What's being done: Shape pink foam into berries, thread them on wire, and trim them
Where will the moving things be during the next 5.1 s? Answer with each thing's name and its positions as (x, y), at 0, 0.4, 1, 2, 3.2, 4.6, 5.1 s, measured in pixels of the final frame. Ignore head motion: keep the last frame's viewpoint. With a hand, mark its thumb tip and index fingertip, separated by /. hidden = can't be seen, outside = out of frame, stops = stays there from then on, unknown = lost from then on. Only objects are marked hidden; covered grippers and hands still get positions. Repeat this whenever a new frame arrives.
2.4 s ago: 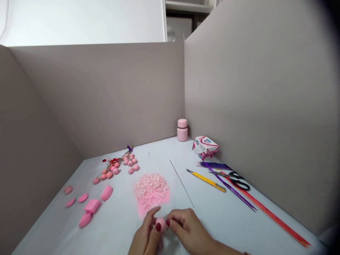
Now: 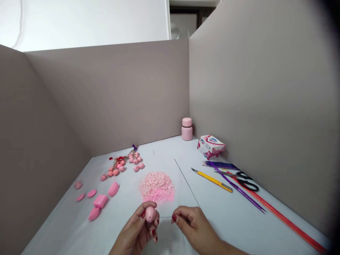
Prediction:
pink foam ball: (150, 214) (149, 209) (151, 210) (155, 217) (156, 216) (166, 229) (164, 221)
left hand: (147, 211)/(155, 205) (148, 208)/(153, 201) (156, 214)/(156, 209) (160, 218)/(162, 217) (161, 216)/(162, 210) (167, 218)/(169, 235) (166, 223)/(168, 216)
right hand: (173, 216)/(174, 228) (174, 217)/(174, 229) (175, 212)/(174, 224) (177, 215)/(174, 227) (177, 215)/(174, 227) (175, 234)/(173, 246) (170, 218)/(175, 229)

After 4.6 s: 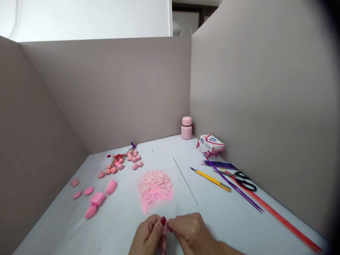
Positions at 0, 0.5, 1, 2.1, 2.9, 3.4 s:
pink foam ball: (164, 227) (162, 219) (159, 215) (161, 220) (162, 217) (162, 212)
left hand: (165, 216)/(167, 234) (165, 222)/(167, 215) (162, 215)/(165, 210) (166, 216)/(168, 221) (170, 223)/(162, 205) (165, 216)/(161, 202)
right hand: (173, 232)/(172, 244) (168, 217)/(174, 228) (169, 220)/(173, 227) (164, 225)/(170, 230) (172, 227)/(171, 223) (168, 220)/(172, 221)

